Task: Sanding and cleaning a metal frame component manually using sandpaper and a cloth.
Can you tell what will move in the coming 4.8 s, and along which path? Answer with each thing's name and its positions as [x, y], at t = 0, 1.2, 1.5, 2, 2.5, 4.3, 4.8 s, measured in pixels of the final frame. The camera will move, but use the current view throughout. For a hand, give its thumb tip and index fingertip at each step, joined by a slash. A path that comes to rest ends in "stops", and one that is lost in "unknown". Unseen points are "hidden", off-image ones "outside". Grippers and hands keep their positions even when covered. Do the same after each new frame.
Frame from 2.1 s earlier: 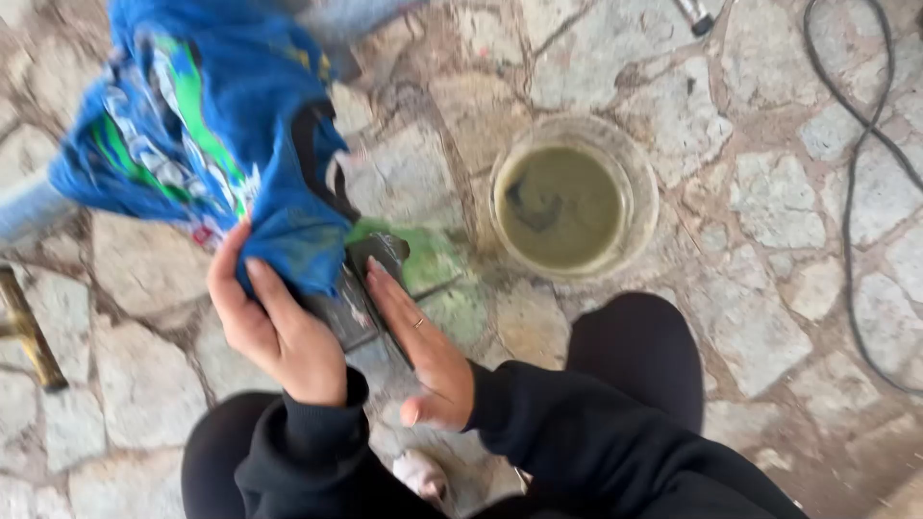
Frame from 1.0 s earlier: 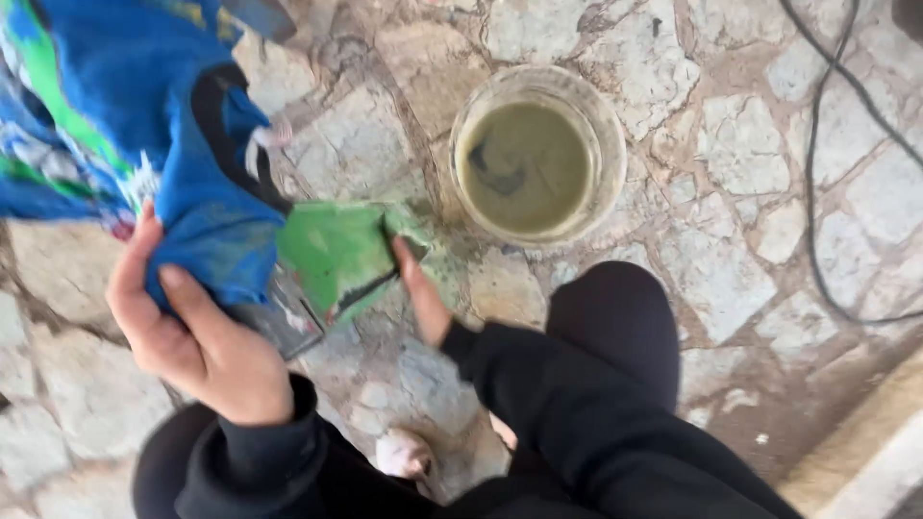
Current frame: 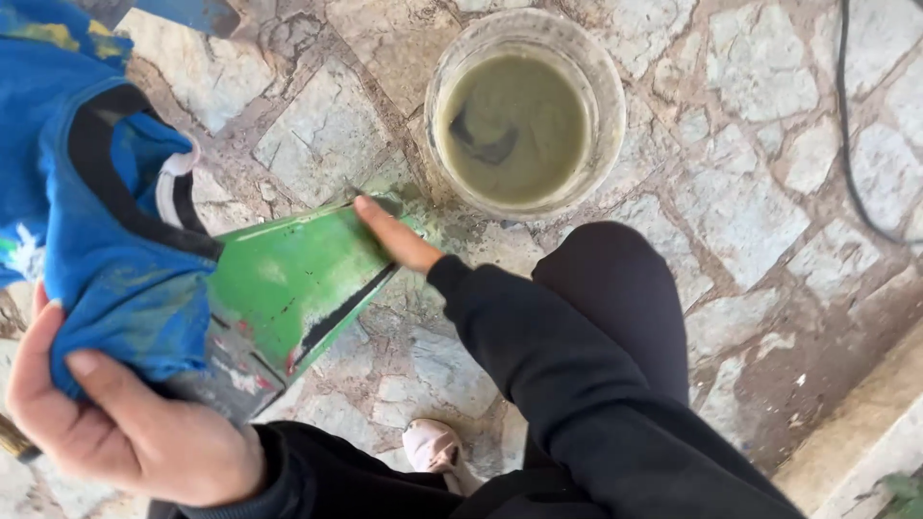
black sandpaper sheet: [378, 211] [235, 237] [264, 222] [234, 214] [253, 233] [412, 215] [400, 247]
left hand: [65, 361]/[50, 324] [46, 381]/[37, 343] [66, 359]/[57, 321] [59, 362]/[48, 320] [37, 394]/[19, 338] [86, 373]/[45, 334] [40, 412]/[24, 358]
right hand: [365, 200]/[358, 191] [260, 221]/[215, 236] [275, 201]/[247, 226] [253, 233]/[207, 212] [264, 332]/[233, 220] [426, 212]/[411, 192] [406, 219]/[392, 218]

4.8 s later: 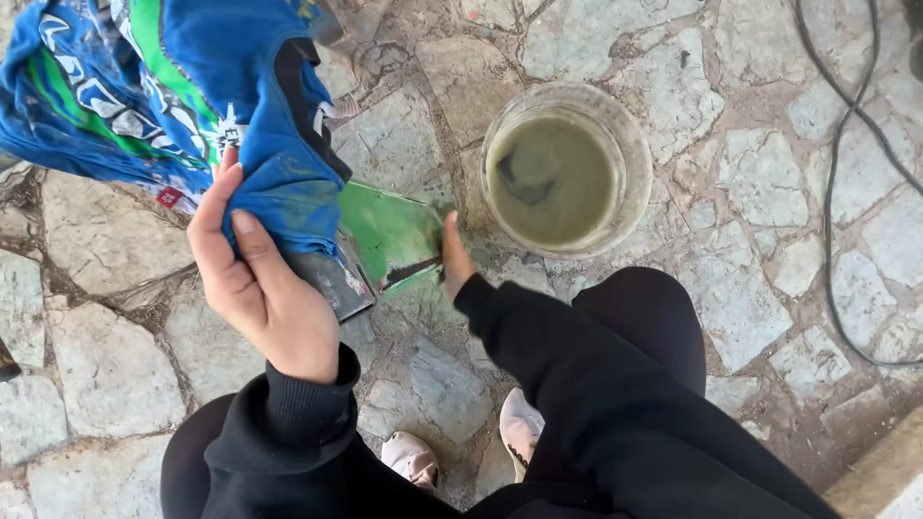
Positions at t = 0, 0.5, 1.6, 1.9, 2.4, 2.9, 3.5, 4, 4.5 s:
black sandpaper sheet: [440, 242] [400, 223] [365, 249] [362, 262] [420, 234] [397, 215] [382, 211] [435, 216] [417, 200]
left hand: [235, 218]/[235, 176] [229, 219]/[229, 173] [238, 216]/[236, 171] [231, 220]/[235, 173] [234, 213]/[233, 170] [235, 212]/[236, 172] [240, 216]/[238, 173] [256, 206]/[252, 163] [268, 208]/[259, 166]
right hand: [458, 214]/[434, 219] [419, 253]/[391, 205] [400, 406]/[371, 249] [411, 392]/[374, 252] [427, 308]/[409, 236] [413, 289]/[391, 210] [414, 291]/[370, 209] [435, 229]/[428, 205] [441, 235]/[400, 199]

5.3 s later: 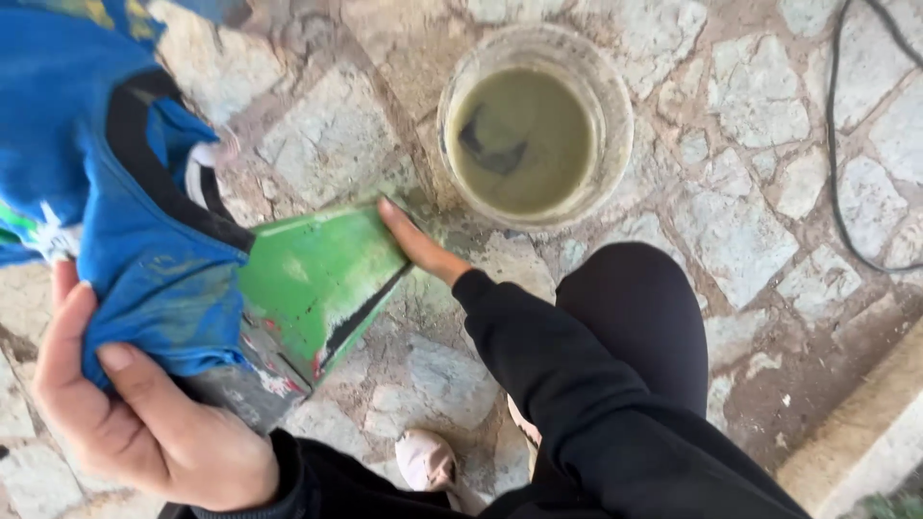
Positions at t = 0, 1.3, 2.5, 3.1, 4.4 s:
black sandpaper sheet: [392, 213] [377, 199] [339, 200] [267, 238] [417, 274]
left hand: [106, 352]/[90, 299] [92, 359]/[79, 305] [88, 356]/[82, 302] [71, 375]/[68, 314] [73, 372]/[58, 316]
right hand: [384, 210]/[368, 199] [347, 173]/[370, 182] [304, 177]/[297, 174] [260, 234]/[241, 209] [450, 229]/[389, 249]

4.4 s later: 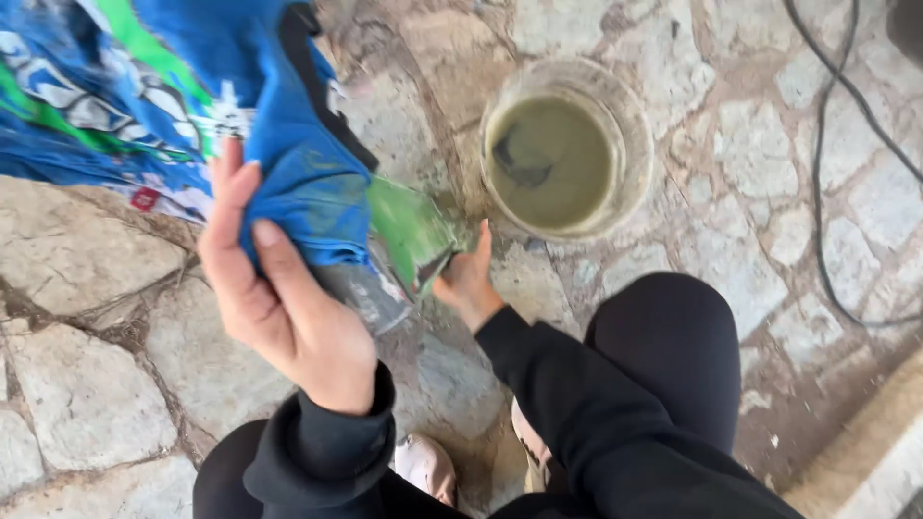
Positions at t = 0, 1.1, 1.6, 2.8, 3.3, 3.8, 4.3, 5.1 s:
black sandpaper sheet: [447, 262] [447, 252] [448, 262] [448, 251] [563, 160] [555, 165] [547, 169] [547, 169]
blue printed T-shirt rag: [187, 101] [187, 101] [187, 101] [187, 101] [187, 101] [179, 115] [328, 139] [444, 225]
left hand: [253, 229]/[249, 174] [274, 257]/[278, 194] [272, 260]/[284, 199] [266, 270]/[277, 210] [278, 281]/[284, 216] [379, 351]/[386, 276] [442, 452]/[450, 404] [309, 420]/[250, 378]
right hand: [486, 221]/[420, 237] [484, 210]/[436, 238] [473, 224]/[407, 211] [421, 296]/[449, 245] [544, 183]/[571, 156] [173, 148]/outside [406, 170]/[347, 220] [435, 373]/[356, 180]

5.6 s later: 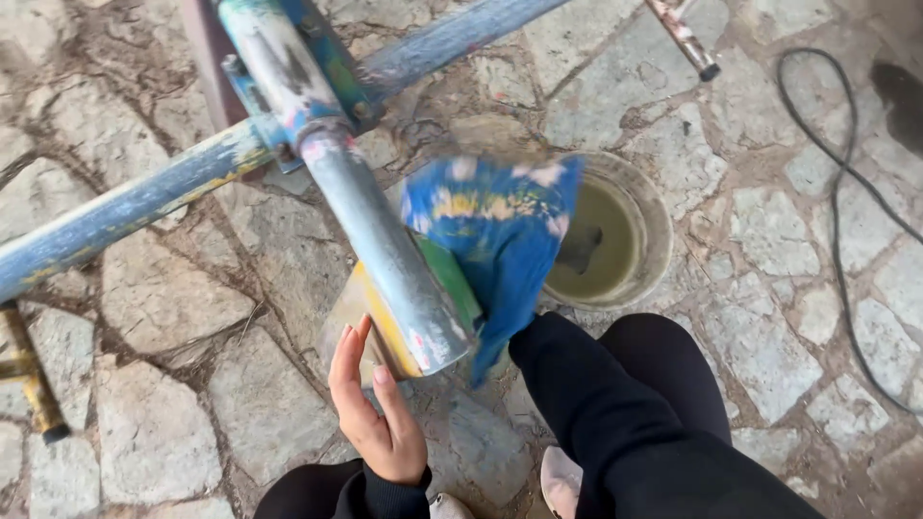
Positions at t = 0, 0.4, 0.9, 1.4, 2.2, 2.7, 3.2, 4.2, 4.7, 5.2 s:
black sandpaper sheet: [581, 245] [581, 245] [581, 245] [581, 245] [581, 245] [581, 245] [573, 242] [581, 202] [240, 386] [326, 361]
blue printed T-shirt rag: [498, 238] [484, 289] [477, 351] [623, 337] [278, 162] [283, 149] stops
left hand: [375, 374]/[351, 336] [314, 390]/[300, 353] [263, 408]/[259, 366] [201, 396]/[194, 366] [317, 336]/[318, 316] [332, 318]/[342, 332] [324, 322]/[332, 323] [292, 340]/[281, 325] [299, 433]/[167, 342] [347, 385]/[306, 356]
right hand: [490, 266]/[477, 250] [419, 249]/[421, 239] [382, 212]/[382, 170] [376, 144]/[331, 87] [399, 123]/[326, 96] [601, 207]/[594, 198] [567, 258]/[573, 247] [612, 197]/[610, 190] [362, 270]/[320, 302] [360, 331]/[334, 284]

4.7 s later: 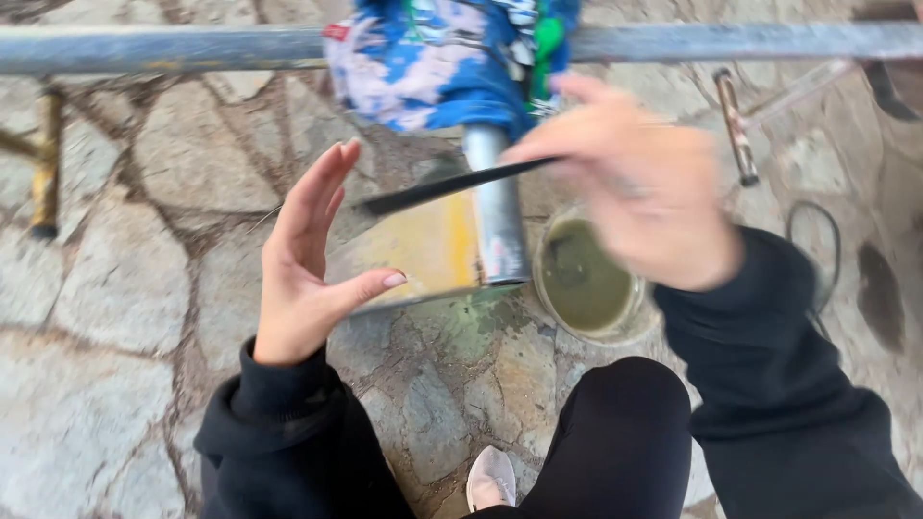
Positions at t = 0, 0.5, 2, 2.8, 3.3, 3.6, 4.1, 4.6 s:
black sandpaper sheet: [454, 185] [363, 266] [282, 302] [286, 303] [296, 279] [292, 280] [330, 295] [329, 262]
left hand: [403, 280]/[334, 152] [401, 286]/[382, 243] [445, 259]/[422, 227] [469, 267]/[442, 225] [437, 235]/[412, 206] [466, 228]/[438, 188] [487, 258]/[460, 221] [450, 210]/[442, 175]
right hand: [556, 152]/[527, 157] [482, 223]/[479, 174] [494, 255]/[495, 147] [502, 260]/[501, 145] [526, 259]/[511, 134] [531, 254]/[516, 138] [534, 254]/[526, 136] [542, 251]/[532, 135]

